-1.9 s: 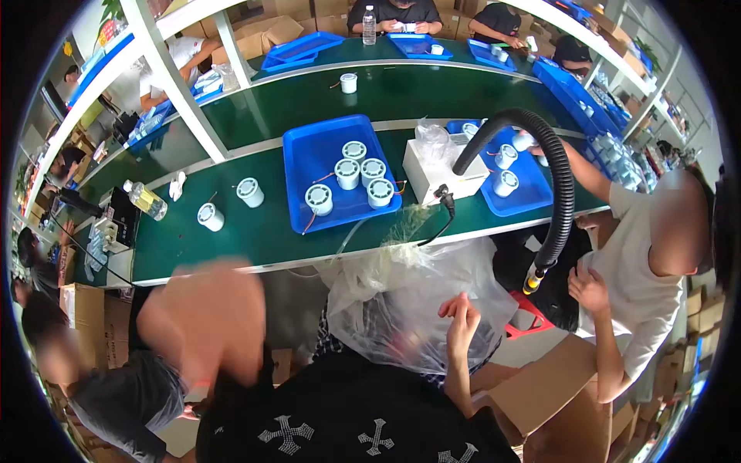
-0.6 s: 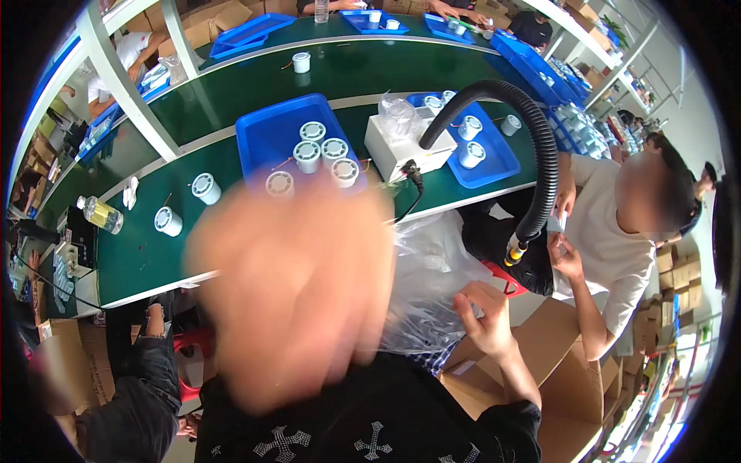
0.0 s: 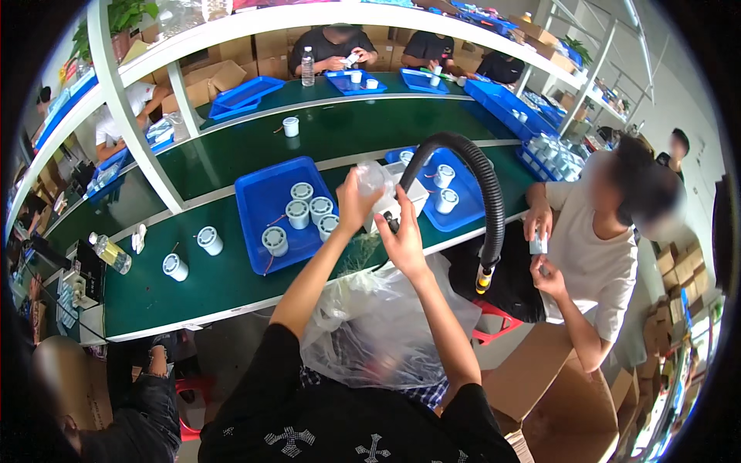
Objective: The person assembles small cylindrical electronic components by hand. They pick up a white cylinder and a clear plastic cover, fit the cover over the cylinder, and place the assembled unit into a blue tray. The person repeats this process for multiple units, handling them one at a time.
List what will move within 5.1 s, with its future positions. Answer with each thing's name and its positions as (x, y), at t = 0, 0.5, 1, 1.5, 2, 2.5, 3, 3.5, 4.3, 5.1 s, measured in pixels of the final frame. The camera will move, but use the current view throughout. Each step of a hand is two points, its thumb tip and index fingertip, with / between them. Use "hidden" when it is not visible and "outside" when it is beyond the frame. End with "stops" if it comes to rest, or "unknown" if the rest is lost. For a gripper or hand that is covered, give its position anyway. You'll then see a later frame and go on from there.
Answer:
white cylinder with wires: (274, 241) (274, 241) (274, 241) (268, 240) (389, 279) (459, 292) (354, 342) (357, 321) (445, 312) (448, 320)
clear plastic cover: (374, 185) (318, 319) (276, 332) (310, 339) (318, 338) (350, 318) (328, 306) (333, 318) (421, 313) (421, 324)
small clear plastic wrapper: (372, 177) (320, 308) hidden hidden hidden hidden hidden hidden hidden hidden
left hand: (377, 193)/(363, 175) (311, 318)/(331, 307) (256, 325)/(276, 316) (283, 331)/(308, 330) (307, 328)/(324, 327) (347, 316)/(355, 303) (320, 308)/(324, 284) (332, 338)/(332, 297) (423, 336)/(426, 286) (429, 342)/(439, 286)
right hand: (374, 217)/(395, 190) (315, 294)/(317, 301) (383, 337)/(388, 323) (279, 246)/(260, 233) (387, 297)/(407, 277) (473, 302)/(453, 292) (365, 345)/(364, 326) (362, 340)/(371, 306) (418, 349)/(460, 300) (435, 360)/(465, 306)

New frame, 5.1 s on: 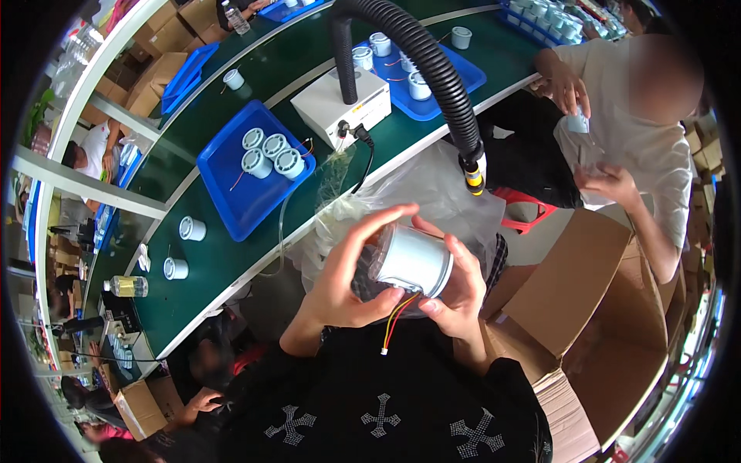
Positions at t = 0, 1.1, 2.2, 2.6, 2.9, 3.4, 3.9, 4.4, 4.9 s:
clear plastic cover: (402, 257) (413, 237) (402, 242) (392, 246) (393, 243) (393, 246) (407, 262) (409, 261) (396, 255)
left hand: (402, 289)/(398, 209) (388, 265)/(386, 239) (390, 266)/(392, 249) (381, 249)/(354, 220) (362, 233)/(376, 209) (343, 232)/(373, 213) (373, 260)/(387, 236) (376, 262)/(386, 239) (370, 252)/(378, 235)
right hand: (418, 309)/(448, 228) (391, 299)/(456, 250) (385, 305)/(448, 250) (377, 296)/(438, 258) (379, 294)/(435, 256) (383, 300)/(438, 253) (397, 312)/(452, 236) (401, 313)/(451, 224) (381, 303)/(434, 231)

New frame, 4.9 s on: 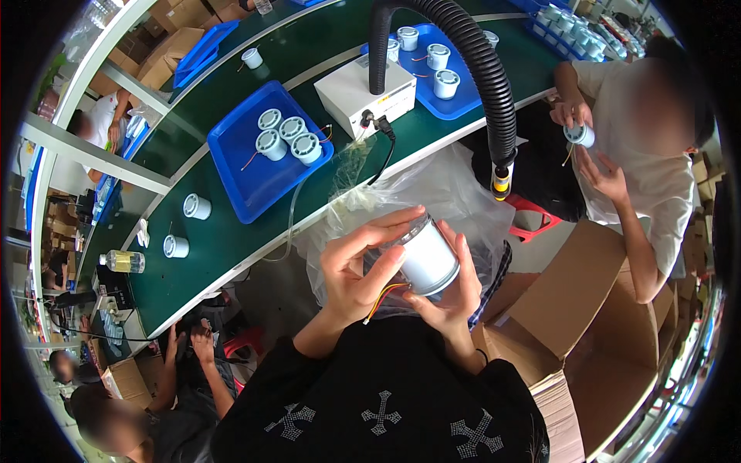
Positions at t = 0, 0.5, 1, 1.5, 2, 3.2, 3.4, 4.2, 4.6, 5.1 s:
white cylinder with wires: (425, 257) (429, 256) (425, 249) (417, 243) (426, 237) (382, 248) (357, 250) (262, 183) stops
clear plastic cover: (420, 251) (424, 251) (420, 246) (412, 240) (421, 234) (363, 257) (333, 264) hidden hidden hidden
left hand: (396, 246)/(405, 230) (392, 249)/(407, 232) (395, 249)/(402, 225) (387, 249)/(389, 228) (395, 249)/(399, 224) (380, 275)/(371, 235) (352, 279)/(341, 241) (247, 321)/(241, 311) (218, 329)/(216, 326) (312, 279)/(308, 290)
right hand: (398, 298)/(458, 230) (406, 298)/(464, 223) (405, 296)/(460, 217) (413, 288)/(447, 207) (432, 278)/(452, 213) (393, 244)/(389, 223) (366, 246)/(361, 223) (274, 198)/(256, 172) (284, 222)/(274, 187) (455, 289)/(462, 273)

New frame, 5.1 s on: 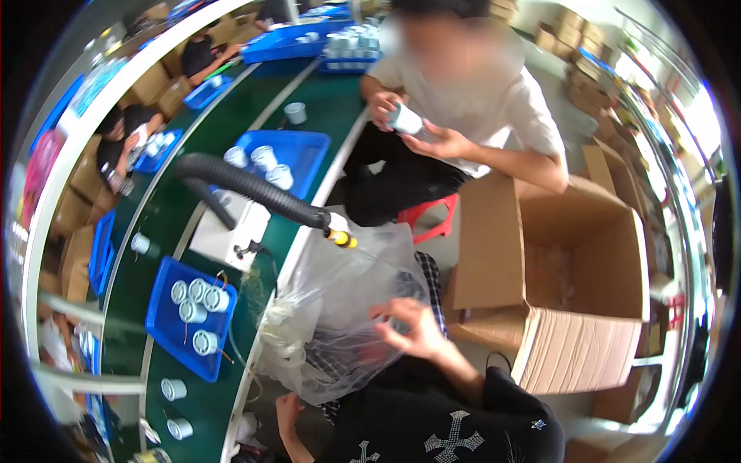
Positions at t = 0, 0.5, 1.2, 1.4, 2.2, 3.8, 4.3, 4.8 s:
white cylinder with wires: (205, 343) (205, 343) (205, 343) (205, 343) (205, 343) (205, 343) (207, 344) (241, 327)
clear plastic cover: hidden hidden hidden hidden (612, 238) (276, 370) (267, 382) (235, 385)
left hand: (297, 393)/(300, 403) (266, 372)/(270, 370) (214, 380)/(225, 370) (215, 375)/(227, 369) (366, 320)/(378, 318) (261, 386)/(275, 369) (258, 397)/(260, 374) (240, 398)/(224, 376)
right hand: (381, 330)/(377, 315) (614, 228)/(612, 225) (557, 245)/(560, 250) (565, 243)/(568, 245) (585, 247)/(576, 240) (364, 323)/(362, 319) (217, 341)/(196, 348) (254, 337)/(234, 306)

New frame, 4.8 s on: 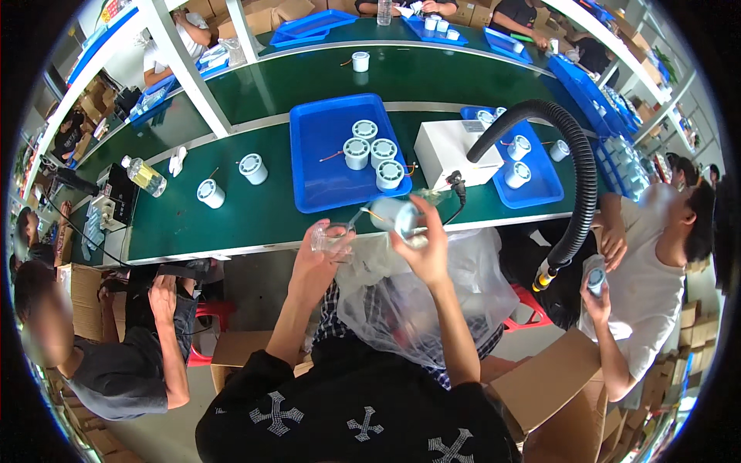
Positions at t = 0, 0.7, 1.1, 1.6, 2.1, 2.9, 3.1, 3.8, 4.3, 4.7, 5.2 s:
white cylinder with wires: (395, 216) (424, 271) (459, 283) (486, 287) (483, 293) (477, 282) (474, 281) (466, 287) (469, 288) (470, 294) (484, 287)
clear plastic cover: (331, 241) (417, 268) (453, 280) (483, 280) (481, 287) (474, 278) (472, 277) (463, 282) (467, 284) (468, 290) (480, 283)
left hand: (324, 254)/(329, 222) (406, 297)/(417, 238) (436, 300)/(459, 248) (468, 320)/(479, 256) (470, 329)/(477, 264) (458, 313)/(469, 246) (460, 313)/(467, 250) (459, 326)/(454, 264) (458, 322)/(461, 268) (460, 327)/(465, 270) (469, 327)/(466, 259)
right hand: (392, 235)/(413, 200) (425, 305)/(455, 245) (454, 317)/(482, 262) (491, 346)/(514, 290) (488, 331)/(493, 279) (457, 319)/(498, 277) (450, 319)/(497, 277) (471, 322)/(482, 278) (473, 307)/(492, 283) (501, 297)/(489, 288) (471, 320)/(506, 269)

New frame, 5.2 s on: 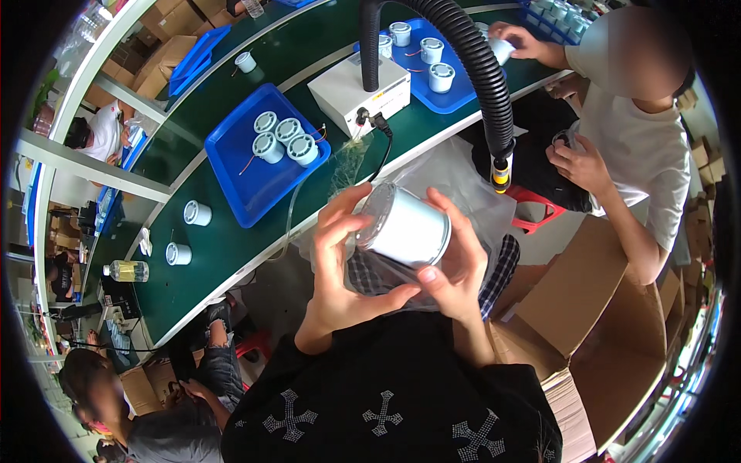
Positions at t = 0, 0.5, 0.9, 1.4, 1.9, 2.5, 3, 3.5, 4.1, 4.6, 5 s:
white cylinder with wires: (408, 227) (414, 227) (425, 226) (476, 257) (478, 280) (483, 236) (426, 222) (421, 225) (421, 232) (413, 247) (404, 247)
clear plastic cover: (401, 225) (409, 227) (412, 225) (412, 220) (415, 220) (413, 221) (418, 221) (417, 224) (416, 230) (410, 246) (401, 247)
left hand: (414, 277)/(359, 209) (402, 258)/(388, 203) (404, 254)/(395, 206) (409, 242)/(400, 202) (411, 243)/(405, 200) (408, 244)/(403, 201) (414, 251)/(398, 198) unknown
right hand: (411, 270)/(433, 191) (429, 260)/(442, 190) (440, 257)/(456, 190) (524, 241)/(471, 213) (523, 267)/(473, 235) (524, 244)/(493, 199) (447, 256)/(447, 189) (426, 272)/(444, 192) (426, 283)/(446, 201) (426, 290)/(435, 231) (427, 290)/(454, 208)

